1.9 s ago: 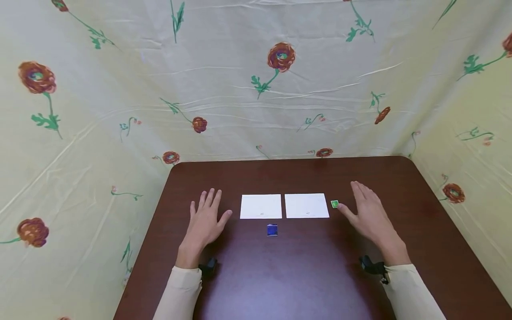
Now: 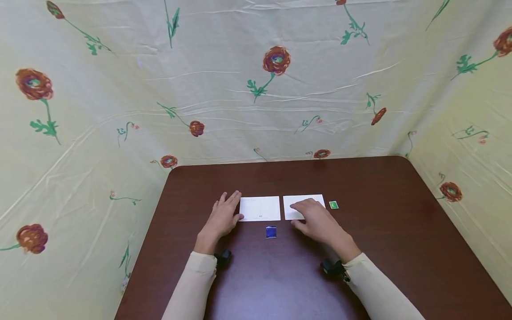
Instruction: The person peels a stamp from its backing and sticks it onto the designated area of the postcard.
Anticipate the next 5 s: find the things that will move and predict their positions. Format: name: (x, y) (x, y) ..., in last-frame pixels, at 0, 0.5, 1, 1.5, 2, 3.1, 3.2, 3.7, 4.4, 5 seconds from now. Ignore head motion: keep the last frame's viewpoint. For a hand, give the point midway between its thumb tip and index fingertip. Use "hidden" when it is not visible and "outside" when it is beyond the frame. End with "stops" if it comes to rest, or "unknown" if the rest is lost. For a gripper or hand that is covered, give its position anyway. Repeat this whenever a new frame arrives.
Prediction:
left hand: (235, 204) (238, 206) (239, 208) (239, 208) (238, 209) (238, 208) (238, 207) (240, 206) (257, 220) (255, 221)
right hand: (283, 214) (269, 225) (263, 228) (263, 230) (263, 230) (264, 229) (264, 229) (262, 225) stops

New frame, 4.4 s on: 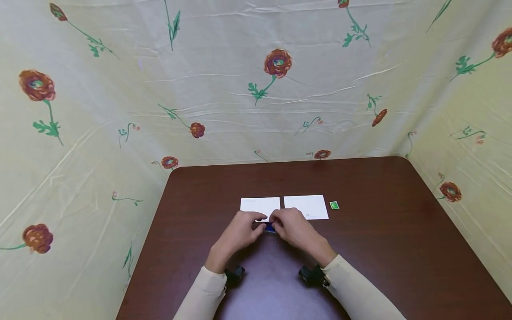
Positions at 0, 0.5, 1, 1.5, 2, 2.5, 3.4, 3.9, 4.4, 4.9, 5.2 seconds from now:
white stamp backing paper: hidden hidden hidden hidden hidden hidden hidden hidden (276, 228) (278, 242) (277, 245)
right hand: (263, 223) (265, 223) (266, 224) (263, 225) (263, 227) (263, 225) (263, 225) (268, 223) (273, 226) (275, 239) (276, 240)

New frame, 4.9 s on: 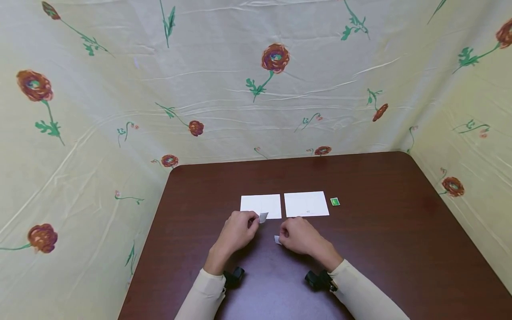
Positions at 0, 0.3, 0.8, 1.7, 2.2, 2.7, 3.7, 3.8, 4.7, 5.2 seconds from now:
blue stamp: (263, 218) (263, 218) (266, 218) (269, 223) (269, 222) (268, 219) (269, 198) (269, 195) (273, 192) (274, 198)
left hand: (252, 220) (252, 220) (255, 222) (261, 226) (261, 224) (258, 217) (257, 194) (258, 192) (262, 190) (264, 195)
right hand: (275, 237) (275, 238) (271, 228) (265, 226) (264, 225) (267, 220) (267, 195) (266, 193) (268, 191) (270, 196)

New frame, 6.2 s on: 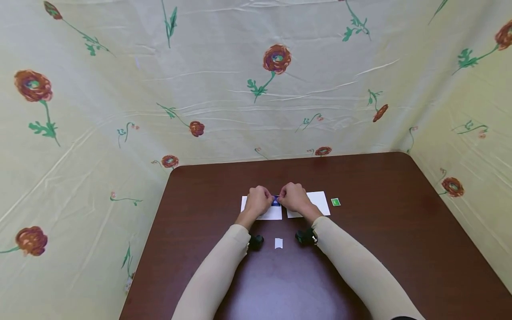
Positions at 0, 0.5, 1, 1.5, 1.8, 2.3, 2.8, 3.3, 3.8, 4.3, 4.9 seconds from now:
left hand: (265, 198) (264, 199) (264, 198) (265, 198) (265, 199) (265, 199) (264, 199) (263, 199) (263, 191) (272, 192) (280, 197)
right hand: (272, 199) (272, 200) (271, 198) (270, 199) (270, 199) (271, 201) (272, 201) (272, 199) (278, 191) (294, 191) (311, 190)

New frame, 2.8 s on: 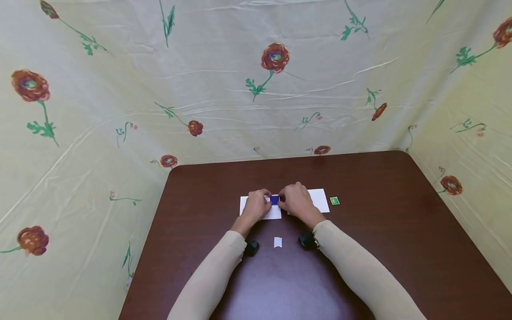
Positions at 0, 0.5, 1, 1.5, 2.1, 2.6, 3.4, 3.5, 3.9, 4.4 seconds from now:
left hand: (263, 199) (262, 198) (262, 191) (271, 191) (279, 197) (282, 199) stops
right hand: (271, 201) (271, 198) (277, 190) (293, 191) (310, 189) (325, 191) (327, 199) stops

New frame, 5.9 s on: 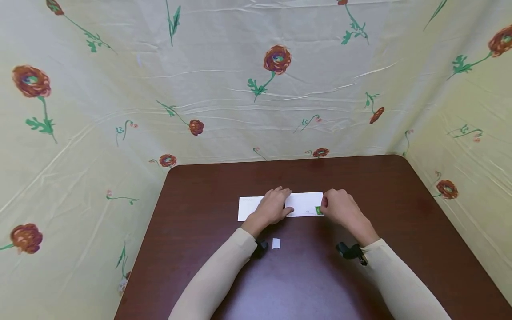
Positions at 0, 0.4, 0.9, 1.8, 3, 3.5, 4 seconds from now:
green stamp: (319, 211) (317, 210) (311, 210) (307, 210) stops
left hand: (285, 199) (292, 201) (300, 208) (297, 209) stops
right hand: (316, 207) (312, 208) (307, 208) (304, 211) (300, 211) unknown

